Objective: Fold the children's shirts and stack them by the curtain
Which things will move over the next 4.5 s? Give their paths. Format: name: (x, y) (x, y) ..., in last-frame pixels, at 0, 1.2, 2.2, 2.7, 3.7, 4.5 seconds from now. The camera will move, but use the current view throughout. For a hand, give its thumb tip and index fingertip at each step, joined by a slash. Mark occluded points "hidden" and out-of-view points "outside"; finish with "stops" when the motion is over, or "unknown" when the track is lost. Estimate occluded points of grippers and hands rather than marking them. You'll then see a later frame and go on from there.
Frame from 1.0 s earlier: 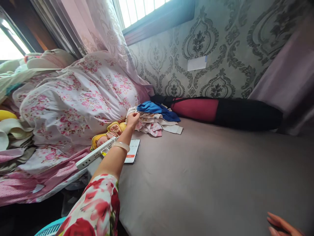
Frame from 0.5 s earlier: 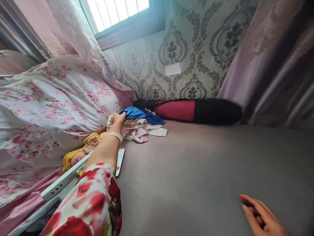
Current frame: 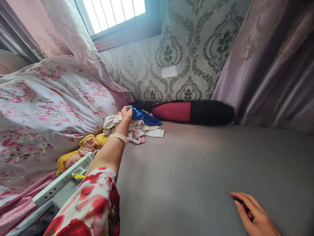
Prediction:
blue Pepsi children's T-shirt: (143, 117) hidden (182, 146) (203, 172) (211, 169) (213, 172)
right hand: (236, 202)/(231, 196) (215, 182)/(209, 181) (199, 138)/(198, 138) (212, 153)/(208, 153) (224, 141)/(228, 144) (227, 153)/(227, 155)

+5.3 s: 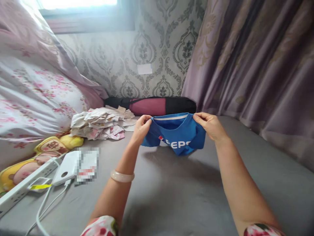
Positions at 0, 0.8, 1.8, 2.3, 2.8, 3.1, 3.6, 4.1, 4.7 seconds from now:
blue Pepsi children's T-shirt: (173, 135) (186, 128) (185, 120) (178, 113) (179, 113) (175, 120) (178, 111) (181, 117) (188, 141)
left hand: (153, 120)/(153, 119) (147, 95)/(145, 96) (159, 82)/(155, 83) unknown
right hand: (192, 116)/(191, 117) (211, 95)/(207, 97) (215, 87)/(216, 87) (207, 83)/(208, 88) (208, 80)/(208, 83) (208, 80)/(206, 83) (213, 75)/(208, 79) (219, 76)/(212, 80) (302, 62)/(258, 74)

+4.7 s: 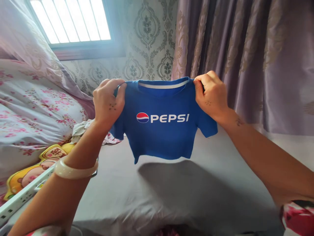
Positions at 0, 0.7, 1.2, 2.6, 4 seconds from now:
blue Pepsi children's T-shirt: (162, 122) (164, 158) (164, 163) (166, 162) (164, 160)
left hand: (123, 84)/(127, 84) (146, 123)/(146, 124) (148, 127)/(149, 128) (152, 130)/(150, 130) unknown
right hand: (196, 79)/(192, 84) (177, 119)/(177, 121) (176, 124)/(176, 126) (169, 129)/(170, 129) (181, 131)/(183, 131)

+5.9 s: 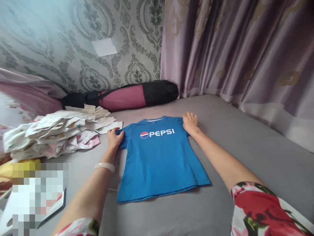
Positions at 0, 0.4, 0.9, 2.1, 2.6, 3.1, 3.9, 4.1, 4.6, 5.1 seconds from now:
left hand: (123, 131)/(120, 129) (119, 132)/(120, 128) (113, 137)/(112, 139) (125, 148)/(120, 155) (131, 183)/(116, 194) (127, 183)/(116, 191) (140, 153)/(135, 144) (144, 146)/(138, 146) (149, 128)/(145, 124) (146, 121)/(141, 118)
right hand: (183, 119)/(180, 118) (161, 125)/(165, 119) (183, 128)/(181, 129) (186, 142)/(193, 150) (195, 168)/(210, 170) (202, 174)/(217, 176) (178, 149)/(180, 138) (172, 147)/(175, 137) (160, 128)/(164, 121) (161, 120)/(164, 115)

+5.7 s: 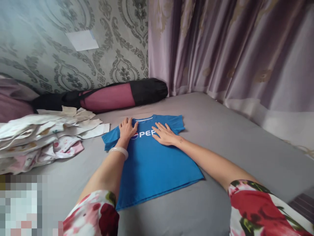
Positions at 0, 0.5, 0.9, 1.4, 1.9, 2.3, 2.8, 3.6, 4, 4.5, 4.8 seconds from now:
left hand: (137, 123)/(133, 118) (139, 124)/(136, 122) (139, 128)/(135, 123) (143, 127)/(139, 124) (167, 123)/(168, 122) (180, 122)/(180, 121) (186, 124)/(179, 121) (167, 117)/(166, 118) (157, 122)/(156, 121) (156, 125)/(154, 123) (156, 124)/(155, 124)
right hand: (153, 136)/(153, 128) (177, 163)/(169, 145) (189, 170)/(177, 144) (199, 176)/(183, 145) (192, 149)/(190, 152) (188, 153)/(192, 159) (188, 155)/(193, 161) (190, 159)/(193, 162) (188, 168)/(182, 161) (181, 157)/(177, 162) (169, 138)/(166, 130)

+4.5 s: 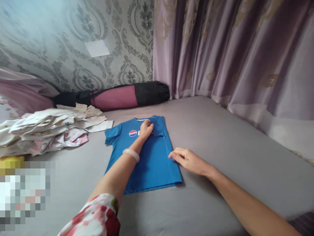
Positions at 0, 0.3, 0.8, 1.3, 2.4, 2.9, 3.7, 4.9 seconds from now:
right hand: (171, 155)/(168, 160) (164, 137)/(163, 130) (158, 124)/(159, 119) (159, 122)/(160, 117) (172, 165)/(166, 163) (165, 162)/(163, 149) (166, 184)/(164, 175) (162, 145)/(162, 136)

